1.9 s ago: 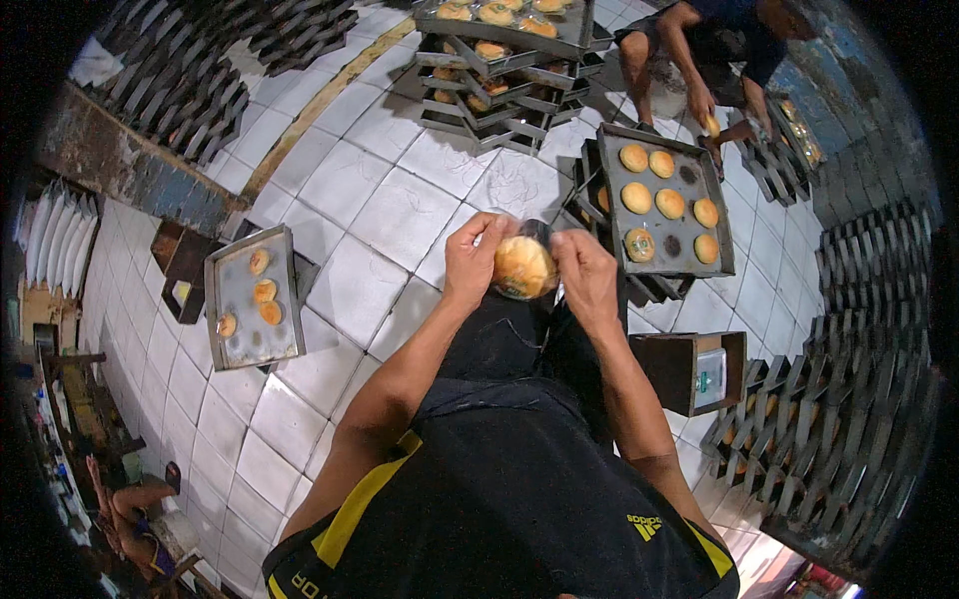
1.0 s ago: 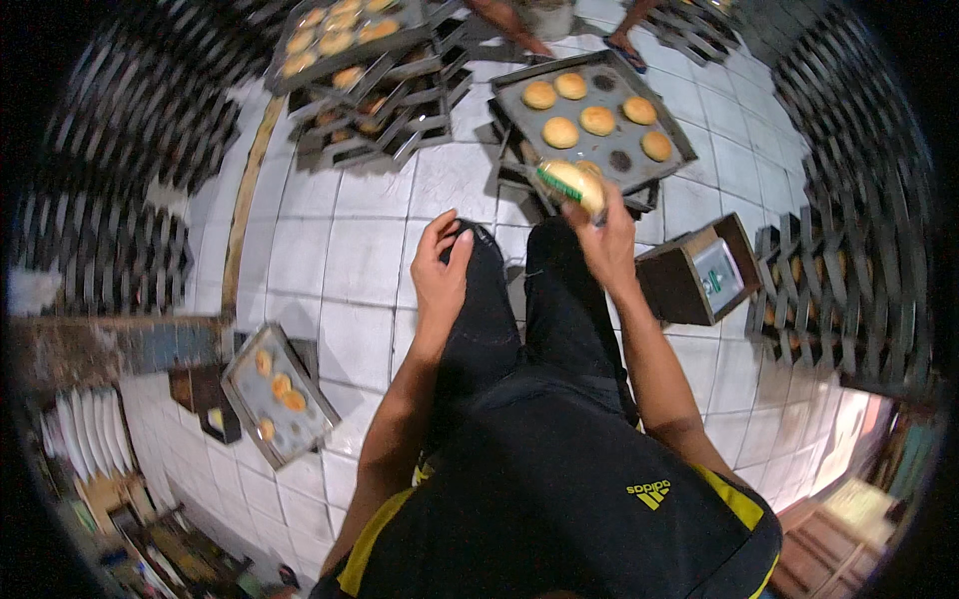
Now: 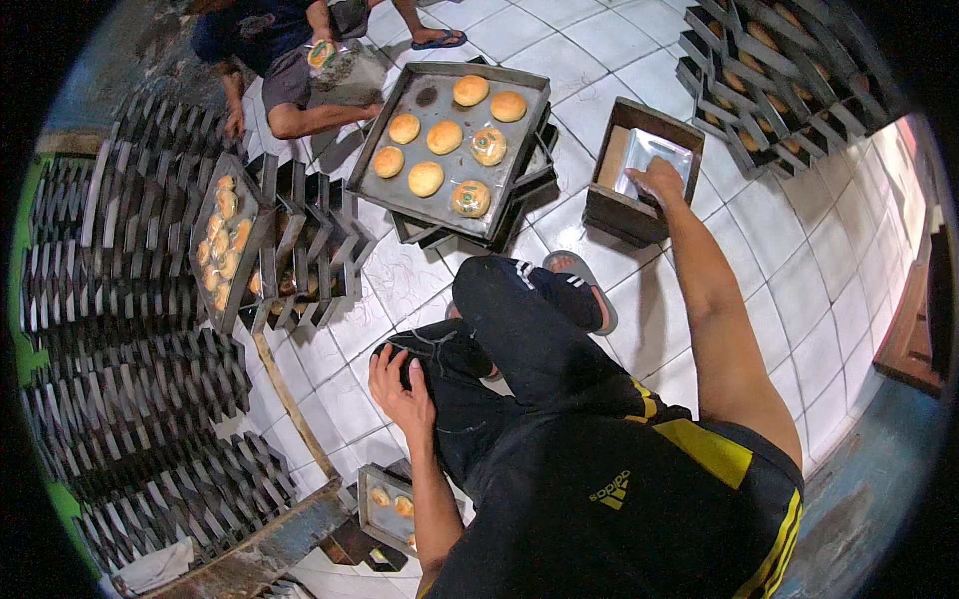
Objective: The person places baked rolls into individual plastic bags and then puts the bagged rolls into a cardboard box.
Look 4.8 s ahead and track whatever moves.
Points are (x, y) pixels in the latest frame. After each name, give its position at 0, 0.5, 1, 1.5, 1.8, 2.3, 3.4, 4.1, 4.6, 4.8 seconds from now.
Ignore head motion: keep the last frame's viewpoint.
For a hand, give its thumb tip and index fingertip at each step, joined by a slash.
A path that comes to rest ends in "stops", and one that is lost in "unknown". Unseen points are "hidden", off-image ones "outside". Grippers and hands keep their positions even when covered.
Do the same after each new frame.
round golden bread roll: (508, 105) (508, 105) (508, 105) (508, 105) (508, 105) (508, 105) (499, 110) (470, 132) (403, 367) (374, 409)
clear plastic bag with green print: hidden (650, 160) (638, 161) (400, 380) (431, 447) (464, 400) (345, 343) (344, 339) (363, 358) (354, 385)
left hand: (415, 362)/(406, 353) (415, 365)/(404, 356) (429, 372)/(397, 353) (405, 392)/(404, 381) (435, 431)/(450, 427) (446, 415)/(450, 413) (376, 368)/(394, 369) (374, 362)/(388, 351) (358, 352)/(376, 341) (354, 381)/(371, 361)
right hand: (630, 170)/(652, 169) (642, 166)/(649, 167) (636, 148)/(633, 150) (449, 339)/(454, 356) (477, 403)/(474, 340) (502, 383)/(500, 379) (489, 119)/(500, 118) (470, 145)/(477, 133) (438, 364)/(409, 370) (414, 402)/(382, 405)

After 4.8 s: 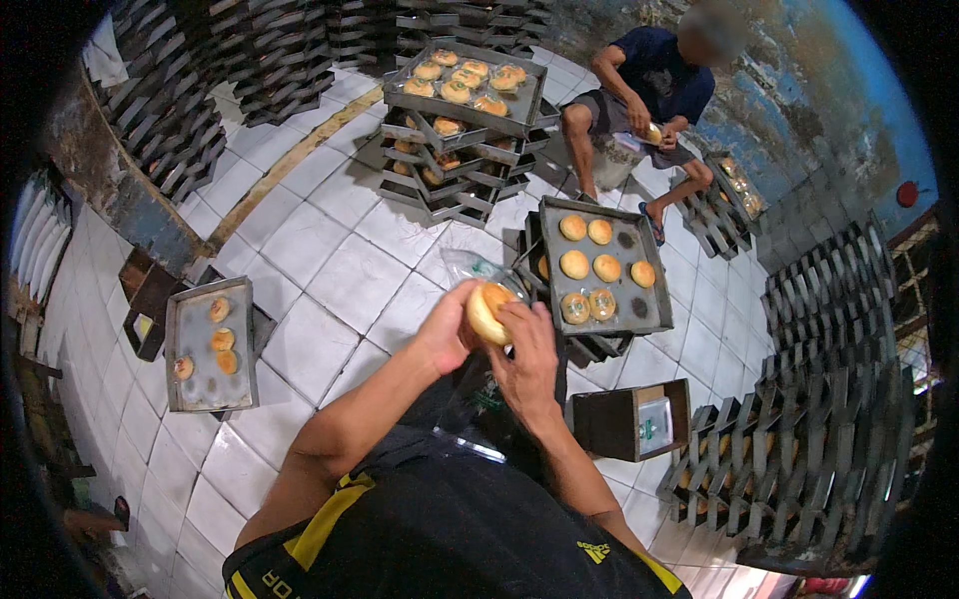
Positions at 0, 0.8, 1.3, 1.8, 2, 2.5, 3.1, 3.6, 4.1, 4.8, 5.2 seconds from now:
round golden bread roll: (490, 311) (468, 324) (458, 300) (449, 271) (469, 331) (475, 341) (497, 346) (643, 300) stops
clear plastic bag with green print: (477, 279) (458, 279) (455, 281) (450, 275) (471, 333) (479, 333) (497, 347) (643, 300) stops
clear plastic bag with green print: (479, 412) (479, 412) (479, 412) (479, 412) (479, 412) (479, 412) (479, 412) (477, 411) (488, 303) (462, 298) (460, 248)
left hand: (476, 275)/(502, 289) (428, 275)/(468, 286) (435, 275)/(463, 269) (415, 255)/(457, 255) (425, 287)/(464, 293) (458, 276)/(465, 291) (469, 316)/(470, 325) (479, 379)/(492, 367) (480, 318)/(484, 330) (470, 300)/(472, 308) (463, 268)/(470, 280)
right hand: (495, 343)/(500, 319) (488, 346)/(474, 322) (469, 325)/(465, 294) (463, 428)/(477, 414) (485, 346)/(500, 318) (505, 298)/(509, 311) (514, 348)/(515, 341) (553, 375)/(571, 348) (582, 376)/(586, 371) (559, 258)/(572, 263) (561, 289)/(564, 272)

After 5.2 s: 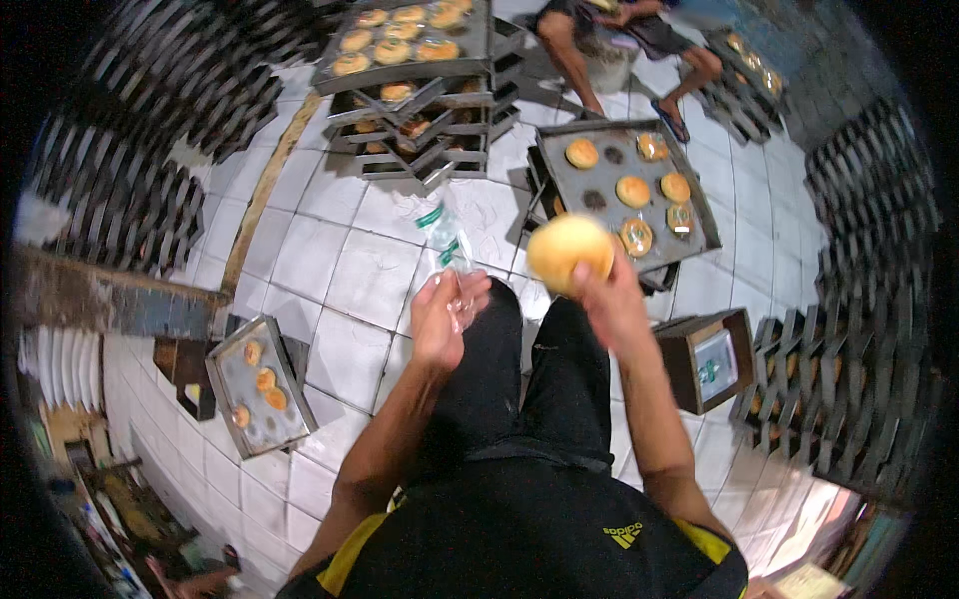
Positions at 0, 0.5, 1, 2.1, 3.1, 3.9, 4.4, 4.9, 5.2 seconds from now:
round golden bread roll: (569, 253) (605, 285) (523, 300) (438, 257) (497, 325) (592, 204) stops
clear plastic bag with green print: (444, 240) (489, 243) (478, 255) (442, 260) (498, 315) (592, 204) stops
left hand: (449, 269)/(463, 277) (476, 281)/(473, 292) (472, 284)/(499, 284) (379, 275)/(429, 251) (442, 296)/(455, 306) (508, 302)/(505, 277) (491, 344)/(495, 323) (489, 335)/(492, 314) (494, 336)/(497, 314)
right hand: (570, 269)/(571, 241) (582, 326)/(601, 297) (528, 342)/(516, 333) (461, 416)/(472, 412) (498, 306)/(509, 318) (600, 288)/(612, 265) (614, 367)/(613, 353) (691, 350)/(706, 361) (699, 356)/(702, 360)

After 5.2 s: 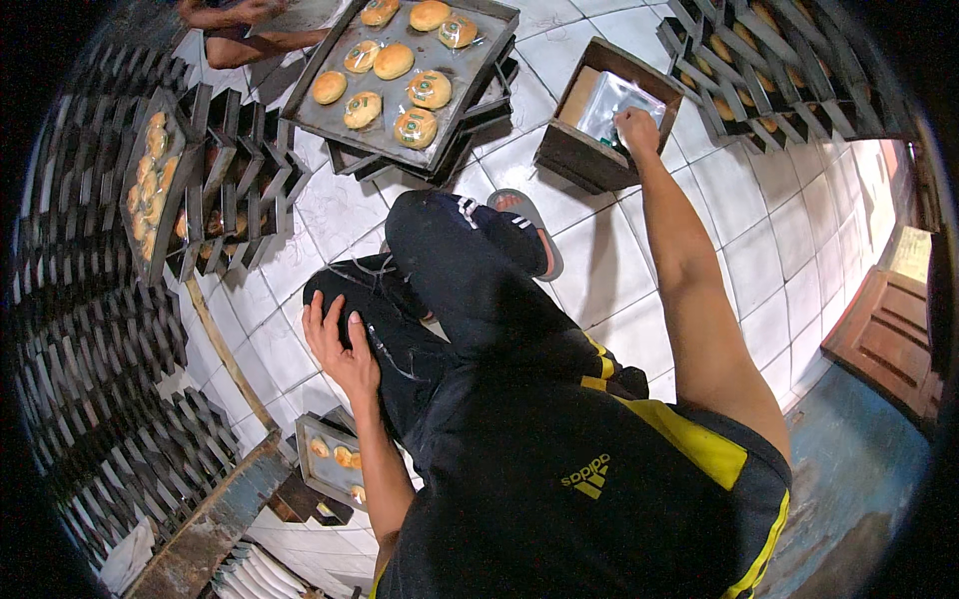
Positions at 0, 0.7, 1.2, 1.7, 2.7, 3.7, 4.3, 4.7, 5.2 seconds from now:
round golden bread roll: (393, 61) (393, 61) (393, 61) (393, 61) (401, 66) (320, 340) (276, 314) (284, 321) (318, 356)
clear plastic bag with green print: (619, 112) (352, 282) (410, 338) (421, 264) (304, 287) (285, 316) (272, 315) (286, 323) (320, 357)
left hand: (353, 315)/(340, 297) (342, 314)/(348, 298) (397, 363)/(402, 362) (406, 376)/(378, 373) (304, 304)/(325, 301) (283, 328)/(298, 304) (265, 328)/(270, 283) (261, 349)/(269, 305) (287, 357)/(299, 321)
right hand: (615, 116)/(624, 116) (407, 254)/(409, 255) (436, 340)/(432, 317) (453, 270)/(449, 271) (394, 68)/(410, 50) (342, 359)/(298, 356) (313, 344)/(291, 340) (336, 408)/(341, 396) (334, 377)/(310, 363)

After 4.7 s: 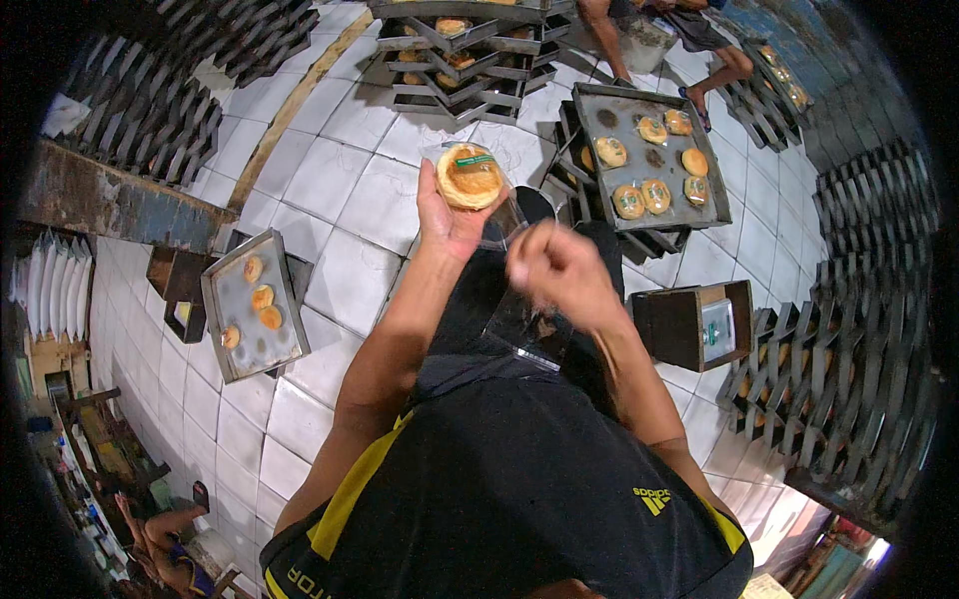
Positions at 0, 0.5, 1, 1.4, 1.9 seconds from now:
round golden bread roll: (470, 177) (510, 233) (518, 251) (511, 205) (624, 163)
clear plastic bag with green print: (474, 180) (513, 236) (521, 244) (512, 196) (626, 162)
left hand: (429, 163)/(480, 154) (462, 197)/(503, 195) (494, 187)/(502, 201) (462, 195)/(468, 207) (542, 227)/(530, 194)
right hand: (512, 280)/(527, 279) (528, 262)/(539, 234) (551, 192)/(554, 216) (567, 198)/(569, 227) (640, 203)/(636, 202)

